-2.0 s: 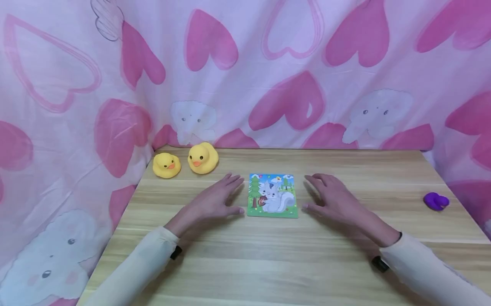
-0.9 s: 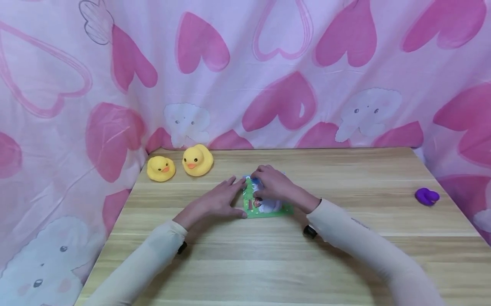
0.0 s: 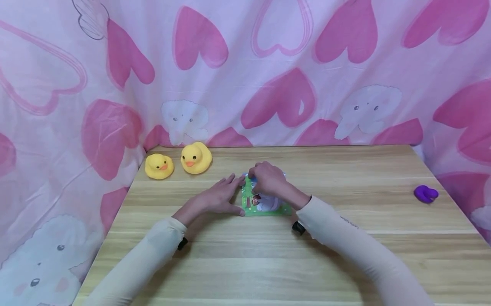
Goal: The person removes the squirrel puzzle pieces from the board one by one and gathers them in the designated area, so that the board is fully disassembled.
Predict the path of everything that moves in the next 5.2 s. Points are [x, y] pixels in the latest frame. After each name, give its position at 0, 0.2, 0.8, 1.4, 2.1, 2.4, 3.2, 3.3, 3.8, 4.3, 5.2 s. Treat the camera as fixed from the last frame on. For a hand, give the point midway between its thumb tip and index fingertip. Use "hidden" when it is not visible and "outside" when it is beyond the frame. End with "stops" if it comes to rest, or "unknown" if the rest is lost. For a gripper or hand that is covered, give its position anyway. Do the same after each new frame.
puzzle piece with treetop and cloud: [251, 181] [251, 181] [252, 181] [253, 180] [266, 178] [293, 180] [305, 181] stops
right hand: [252, 186] [252, 186] [252, 185] [253, 183] [268, 179] [296, 181] [308, 181] [308, 181] [277, 177] [264, 184] [263, 183]

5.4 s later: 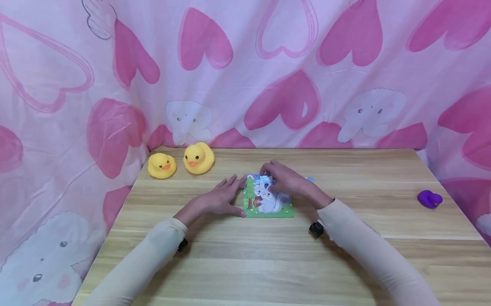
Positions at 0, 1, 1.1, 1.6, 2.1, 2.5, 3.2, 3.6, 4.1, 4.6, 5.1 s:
puzzle piece with sky and squirrel ear: [265, 180] [274, 178] [282, 177] [316, 178] [325, 183] stops
right hand: [265, 184] [276, 179] [283, 178] [320, 181] [329, 185] [329, 185] [293, 176] [279, 185] [277, 186] [277, 184] [281, 182]

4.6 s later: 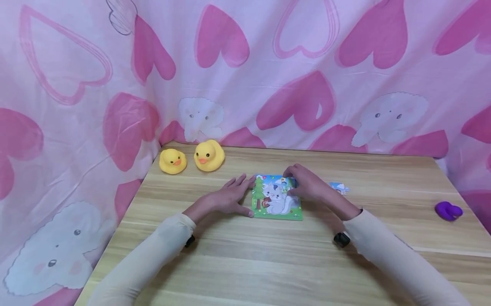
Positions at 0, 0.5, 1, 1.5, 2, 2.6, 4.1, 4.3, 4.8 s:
puzzle piece with sun and trees: [289, 183] [288, 183] [322, 178] [357, 188] [358, 190] hidden [358, 190] stops
right hand: [287, 186] [291, 184] [324, 180] [361, 189] [360, 191] [334, 179] [263, 195] stops

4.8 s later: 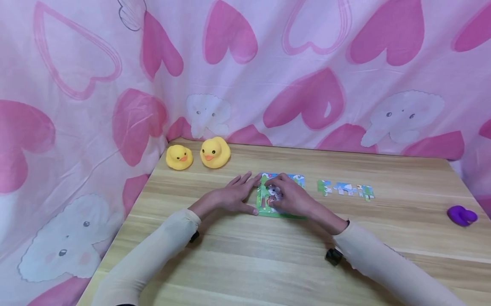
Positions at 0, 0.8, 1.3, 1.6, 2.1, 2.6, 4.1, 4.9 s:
puzzle piece with tree trunk: [269, 193] [268, 193] [268, 191] [269, 191] [273, 189] [315, 193] hidden [329, 203]
right hand: [268, 196] [268, 195] [268, 195] [268, 194] [273, 192] [315, 198] [303, 198] [283, 194]

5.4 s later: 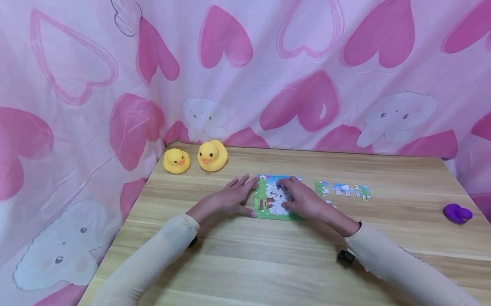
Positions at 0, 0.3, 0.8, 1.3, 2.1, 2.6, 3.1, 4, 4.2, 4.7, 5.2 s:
puzzle piece with squirrel face: [279, 196] [279, 196] [279, 194] [279, 194] [289, 195] [332, 203] [344, 208] stops
right hand: [280, 195] [281, 195] [281, 195] [281, 195] [293, 194] [338, 204] [348, 209] [341, 205] [323, 202] [295, 198] [291, 201]

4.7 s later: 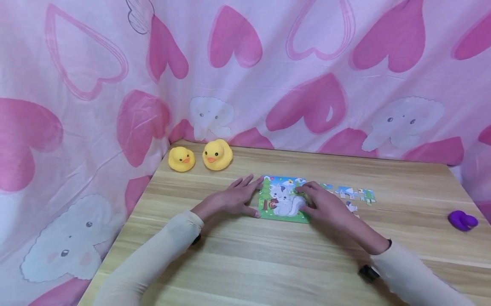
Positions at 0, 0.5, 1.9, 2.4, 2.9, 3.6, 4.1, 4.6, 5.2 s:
puzzle piece with squirrel tail: [298, 200] [298, 200] [297, 199] [299, 199] [319, 201] [370, 212] [372, 217] [371, 215] hidden
right hand: [300, 200] [295, 202] [297, 202] [300, 201] [323, 203] [374, 215] [377, 219] [376, 218] [336, 205]

